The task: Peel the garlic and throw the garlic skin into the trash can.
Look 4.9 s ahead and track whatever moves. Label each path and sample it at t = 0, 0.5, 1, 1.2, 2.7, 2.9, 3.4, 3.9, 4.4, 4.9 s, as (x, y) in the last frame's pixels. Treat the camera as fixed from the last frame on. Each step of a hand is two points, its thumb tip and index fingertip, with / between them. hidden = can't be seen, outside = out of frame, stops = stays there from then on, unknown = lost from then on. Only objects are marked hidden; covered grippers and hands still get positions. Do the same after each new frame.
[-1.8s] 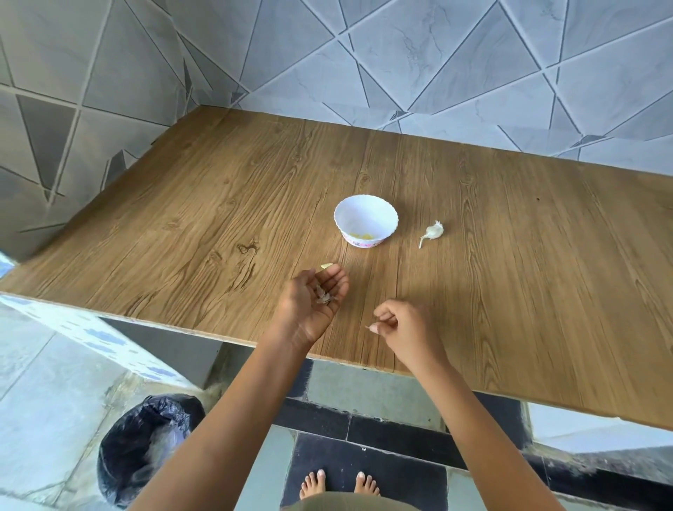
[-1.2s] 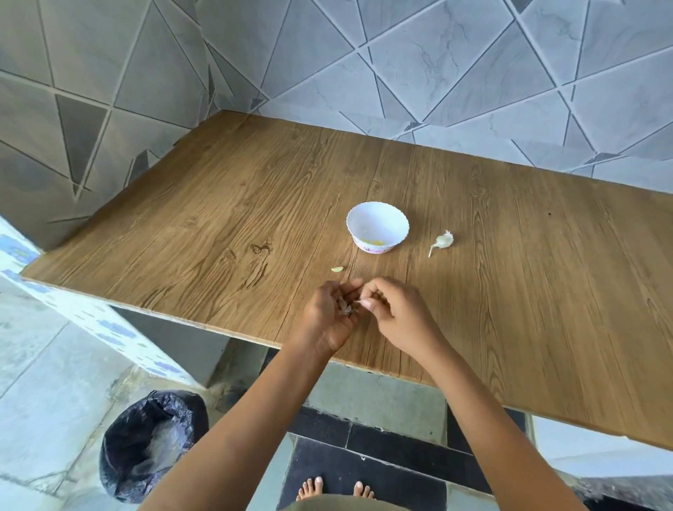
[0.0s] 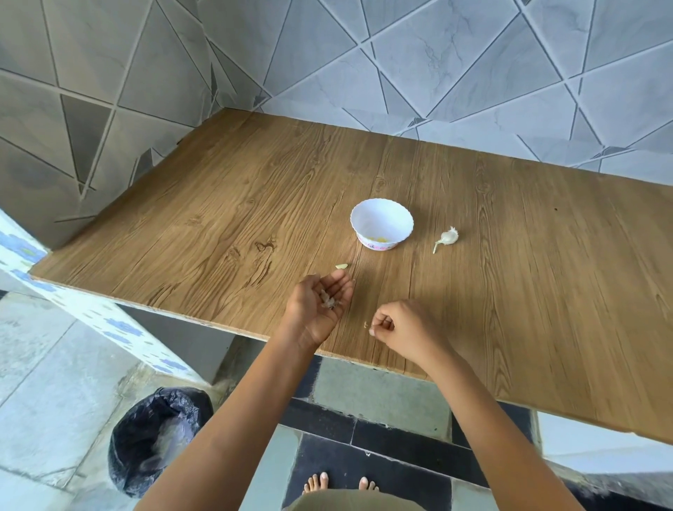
bits of papery garlic skin: (327, 300) (322, 307) (328, 305) (334, 302) (321, 291) (327, 296) (188, 372) outside (114, 446) hidden
left hand: (320, 276)/(347, 276) (315, 283)/(340, 281) (319, 281)/(345, 280) (328, 278)/(350, 277) (311, 269)/(337, 267) (316, 274)/(344, 269) (182, 344)/(197, 332) outside (112, 436)/(116, 429) (204, 509)/outside
right hand: (369, 328)/(371, 330) (358, 325)/(366, 318) (355, 296)/(357, 300) (344, 297)/(338, 291) (332, 285)/(336, 283) (338, 282)/(342, 278) (230, 329)/(221, 316) (57, 417)/(57, 402) (138, 424)/(138, 417) (162, 428)/(159, 425)

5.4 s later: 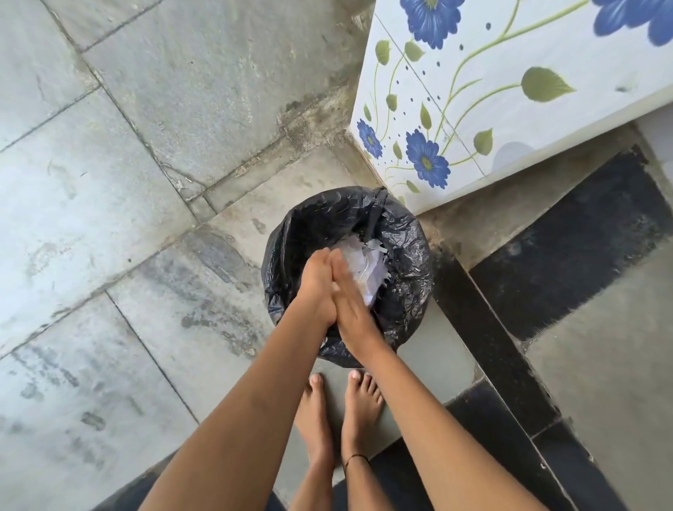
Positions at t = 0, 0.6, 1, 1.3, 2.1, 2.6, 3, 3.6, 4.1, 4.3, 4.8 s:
left hand: (328, 253)/(349, 252) (339, 298)/(359, 280) unknown
right hand: (333, 279)/(338, 258) (423, 314)/(428, 271) unknown

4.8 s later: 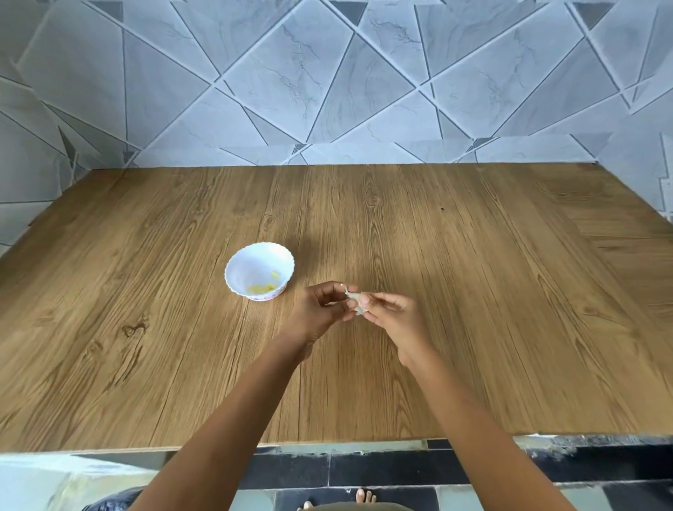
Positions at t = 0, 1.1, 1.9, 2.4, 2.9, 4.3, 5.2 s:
white garlic bulb with stem: (357, 302) (358, 279) (349, 284) stops
small garlic clove: hidden (381, 308) (300, 367) (307, 365) (317, 361) (311, 358) (307, 360)
left hand: (359, 305)/(360, 292) (360, 279)/(357, 261) (298, 367)/(300, 363) (307, 361)/(306, 359) (314, 365)/(313, 359) (309, 362)/(308, 366) (301, 358)/(303, 355)
right hand: (360, 298)/(358, 294) (379, 308)/(381, 310) (328, 371)/(347, 346) (336, 367)/(352, 347) (327, 363)/(324, 353) (316, 360)/(312, 361) (309, 354)/(306, 360)

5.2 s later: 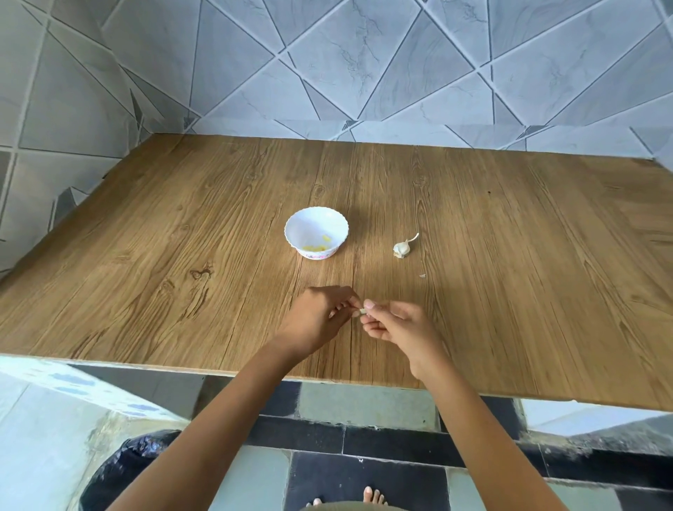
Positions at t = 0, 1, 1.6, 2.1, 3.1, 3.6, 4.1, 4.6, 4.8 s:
small garlic clove: (362, 311) (370, 313) (366, 312) (373, 314) (365, 305) (358, 297) (355, 305) (355, 305) (317, 296)
left hand: (356, 308)/(358, 307) (370, 317)/(365, 310) (361, 312)/(361, 308) (367, 316)/(368, 312) (358, 304)/(360, 301) (351, 294)/(355, 303) (349, 299)/(353, 311) (348, 300)/(354, 310) (315, 295)/(310, 297)
right hand: (365, 305)/(361, 310) (374, 314)/(375, 306) (370, 309)/(366, 311) (374, 312)/(366, 317) (370, 309)/(371, 317) (374, 304)/(366, 298) (362, 305)/(364, 303) (362, 305)/(359, 305) (371, 314)/(369, 306)

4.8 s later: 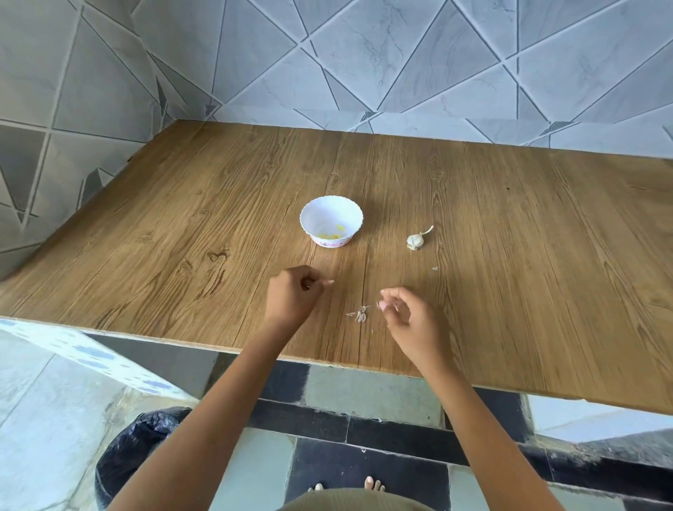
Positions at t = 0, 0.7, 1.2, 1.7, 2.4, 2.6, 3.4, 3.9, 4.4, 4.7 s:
small garlic clove: (329, 281) hidden hidden hidden (315, 284) stops
bits of papery garlic skin: (361, 314) (361, 314) (361, 314) (361, 312) (361, 308) (334, 303) (325, 306) (319, 309) (336, 305) (337, 303)
left hand: (328, 281)/(322, 283) (355, 283)/(360, 277) (343, 282)/(348, 278) (326, 288)/(332, 285) (326, 280)/(345, 284) (328, 284)/(347, 289) (318, 283)/(343, 280) (312, 288)/(338, 284) (336, 280)/(358, 281) (332, 279)/(360, 278)
right hand: (381, 303)/(380, 295) (422, 277)/(438, 262) (377, 322)/(383, 296) (346, 328)/(344, 300) (367, 306)/(353, 300) (337, 305)/(337, 302) (368, 322)/(367, 312) (359, 315)/(360, 320) (343, 297)/(355, 301) (376, 292)/(373, 293)

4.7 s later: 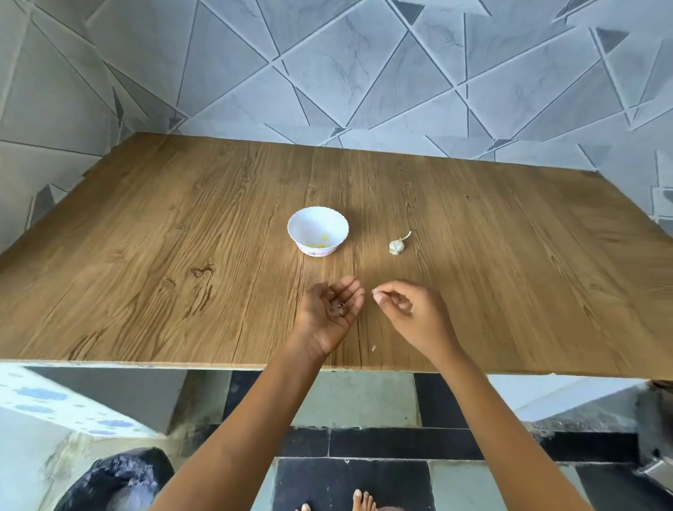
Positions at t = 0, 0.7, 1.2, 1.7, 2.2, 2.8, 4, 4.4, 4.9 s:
bits of papery garlic skin: (336, 308) (331, 329) (343, 325) (335, 335) (125, 475) outside hidden hidden hidden
left hand: (328, 286)/(357, 282) (320, 305)/(349, 298) (327, 303)/(357, 298) (322, 311)/(351, 303) (97, 455)/(123, 429) outside outside outside outside
right hand: (376, 293)/(371, 295) (373, 334)/(375, 338) (357, 328)/(361, 324) (363, 316)/(358, 310) (154, 433)/(143, 427) (11, 510)/outside outside outside/(99, 510) (50, 496)/(56, 478)

